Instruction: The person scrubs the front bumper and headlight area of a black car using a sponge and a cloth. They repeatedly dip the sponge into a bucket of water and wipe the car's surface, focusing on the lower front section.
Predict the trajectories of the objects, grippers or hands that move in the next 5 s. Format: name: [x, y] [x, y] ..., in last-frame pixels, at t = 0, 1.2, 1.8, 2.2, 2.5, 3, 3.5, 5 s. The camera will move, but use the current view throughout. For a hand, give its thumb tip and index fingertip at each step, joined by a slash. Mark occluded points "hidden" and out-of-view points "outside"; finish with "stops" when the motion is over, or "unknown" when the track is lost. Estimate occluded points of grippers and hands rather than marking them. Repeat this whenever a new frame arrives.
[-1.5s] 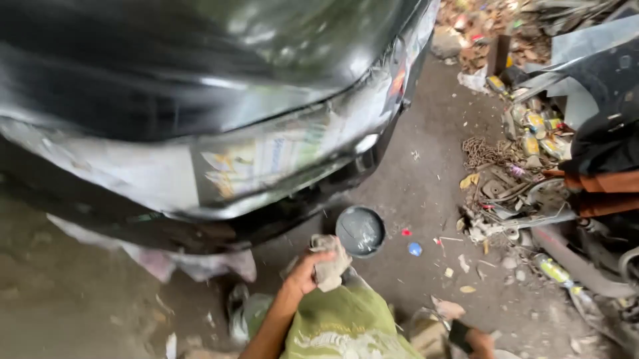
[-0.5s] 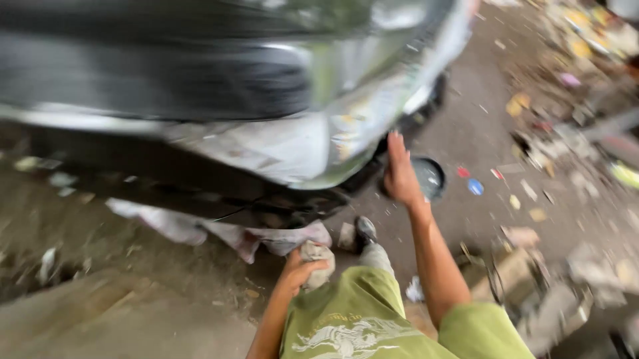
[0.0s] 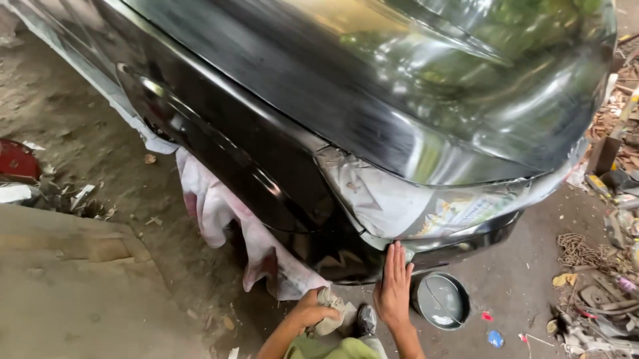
crumpled beige cloth: [329, 310] [305, 318] [301, 320] [311, 317] [347, 305] [402, 304] [432, 290] [418, 302]
small grey-green and yellow sponge: [407, 254] [373, 250] [449, 254] [468, 247] [458, 244] [496, 234] [516, 226] [512, 226]
left hand: [337, 314]/[337, 300] [313, 325]/[316, 308] [310, 328]/[313, 312] [320, 322]/[323, 305] [358, 316]/[359, 296] [411, 311]/[410, 293] [442, 300]/[437, 282] [429, 308]/[423, 290]
right hand: [393, 280]/[404, 245] [367, 280]/[371, 244] [410, 273]/[426, 243] [436, 265]/[456, 236] [432, 267]/[438, 236] [473, 256]/[480, 226] [489, 244]/[500, 221] [487, 241]/[498, 218]

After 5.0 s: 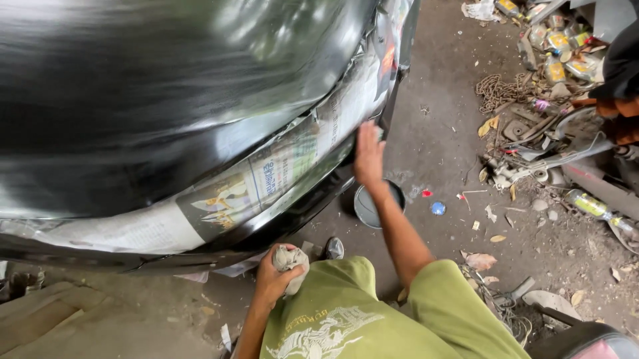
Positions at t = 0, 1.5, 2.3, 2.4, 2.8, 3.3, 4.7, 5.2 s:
crumpled beige cloth: [291, 267] [185, 341] [56, 309] [38, 310] [12, 314] outside outside [157, 295]
small grey-green and yellow sponge: [377, 133] [272, 228] [258, 242] [257, 243] [249, 250] hidden hidden hidden
left hand: [302, 268]/[294, 251] [195, 346]/[193, 325] [70, 320]/[72, 298] [54, 321]/[57, 300] [22, 326]/[31, 306] [8, 303]/outside [19, 278]/[4, 269] [168, 278]/[174, 270]
right hand: [361, 159]/[362, 131] [266, 254]/[257, 222] [199, 255]/[227, 246] [224, 248]/[253, 241] [221, 252]/[255, 246] [180, 254]/[212, 252] [149, 288]/[171, 268] [143, 287]/[161, 288]

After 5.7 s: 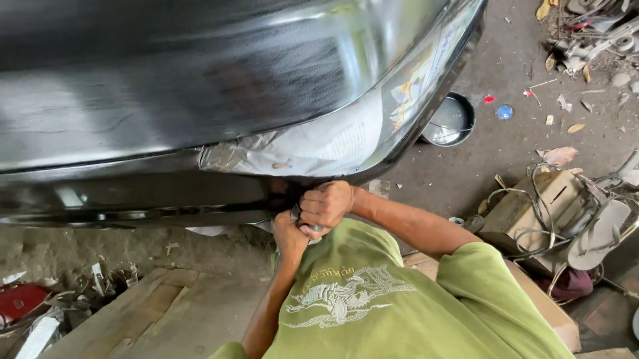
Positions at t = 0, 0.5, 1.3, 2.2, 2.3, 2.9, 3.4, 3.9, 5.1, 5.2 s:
crumpled beige cloth: [306, 223] [313, 213] [327, 205] [268, 243] [246, 250] [200, 255] [196, 258] [190, 259] [171, 271] [178, 268]
small grey-green and yellow sponge: hidden [352, 205] [353, 171] hidden hidden hidden hidden [307, 206] hidden hidden
left hand: [306, 215]/[303, 217] [306, 191]/[304, 204] [316, 181]/[314, 180] [274, 233]/[279, 228] [255, 237]/[263, 232] [210, 250]/[218, 243] [208, 254]/[216, 244] [202, 257]/[210, 247] [182, 275]/[195, 259] [188, 272]/[200, 257]
right hand: [303, 224]/[317, 212] [333, 209]/[340, 204] [339, 171]/[362, 183] [383, 176]/[396, 163] [325, 193]/[351, 180] [327, 195]/[350, 183] [294, 204]/[322, 196] [298, 207]/[322, 198] [316, 205]/[323, 197] [285, 210]/[306, 205]

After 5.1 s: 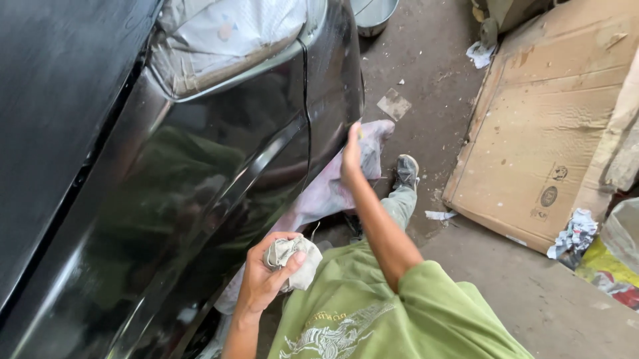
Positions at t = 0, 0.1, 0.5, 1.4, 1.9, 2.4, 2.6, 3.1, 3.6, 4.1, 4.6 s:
crumpled beige cloth: [294, 262] [297, 257] [305, 251] [329, 206] [336, 172] [347, 149] [352, 136] outside outside outside outside
small grey-green and yellow sponge: hidden hidden [331, 97] [328, 89] [325, 84] [332, 65] outside outside hidden hidden hidden
left hand: [303, 255]/[302, 239] [306, 251]/[304, 235] [314, 240]/[312, 229] [338, 195]/[333, 190] [348, 164]/[341, 160] [360, 142]/[349, 136] [366, 125]/[354, 122] outside outside outside outside
right hand: [351, 132]/[352, 128] [331, 155]/[345, 140] [324, 111]/[336, 88] [330, 77]/[346, 47] [321, 86]/[339, 50] [326, 66]/[342, 30] outside outside outside outside outside

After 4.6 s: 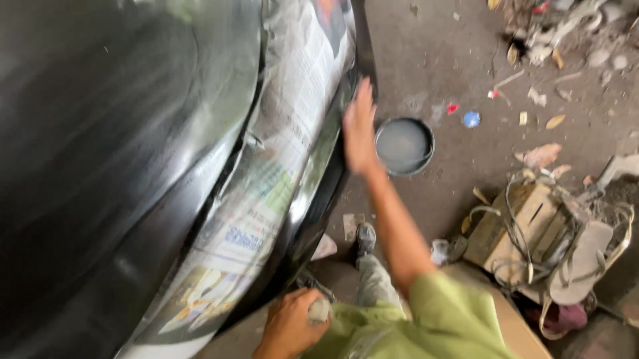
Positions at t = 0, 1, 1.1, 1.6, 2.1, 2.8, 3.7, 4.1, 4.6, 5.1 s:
crumpled beige cloth: [319, 310] outside outside outside outside outside outside [176, 358] [170, 350] [164, 355]
small grey-green and yellow sponge: hidden [311, 184] [280, 255] [225, 317] [212, 312] [281, 266] [191, 323] [208, 321] [228, 317] [247, 314]
left hand: [331, 316]/[322, 302] outside outside outside outside outside/[194, 354] [188, 350]/[191, 339] outside/[187, 348] [176, 353]/[180, 337] [174, 357]/[178, 342]
right hand: [345, 120]/[362, 94] [305, 198]/[327, 171] [266, 268]/[289, 242] [208, 330]/[240, 307] [213, 322]/[248, 300] [272, 273]/[290, 254] [187, 328]/[220, 313] [272, 269]/[270, 252] [237, 291]/[257, 277] [230, 318]/[257, 299]

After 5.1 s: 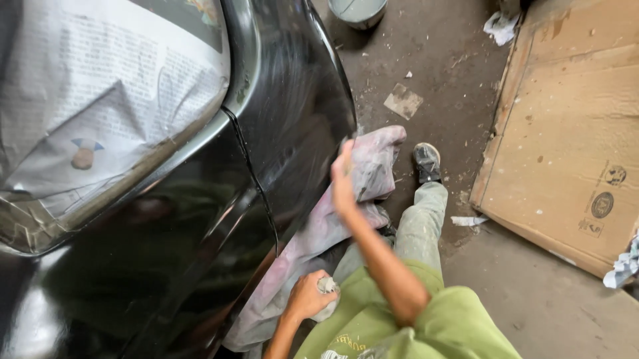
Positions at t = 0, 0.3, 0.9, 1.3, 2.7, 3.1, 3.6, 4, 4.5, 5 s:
crumpled beige cloth: [326, 295] [332, 281] [340, 263] [358, 222] [357, 227] [357, 227] [367, 171] [381, 164] [375, 184] [369, 199]
small grey-green and yellow sponge: [344, 166] [330, 138] [344, 111] [349, 89] [329, 96] [354, 93] [332, 65] outside outside outside
left hand: [336, 290]/[329, 277] [341, 283]/[335, 272] [351, 266]/[343, 254] [367, 226]/[357, 219] [364, 234]/[355, 224] [366, 224]/[357, 217] [376, 175]/[366, 164] [393, 166]/[378, 161] [389, 190]/[376, 186] [380, 201]/[369, 197]
right hand: [328, 176]/[342, 149] [321, 164]/[330, 134] [335, 124]/[343, 102] [343, 90]/[343, 85] [316, 111]/[327, 89] [346, 92]/[346, 89] [326, 64]/[330, 50] outside outside outside

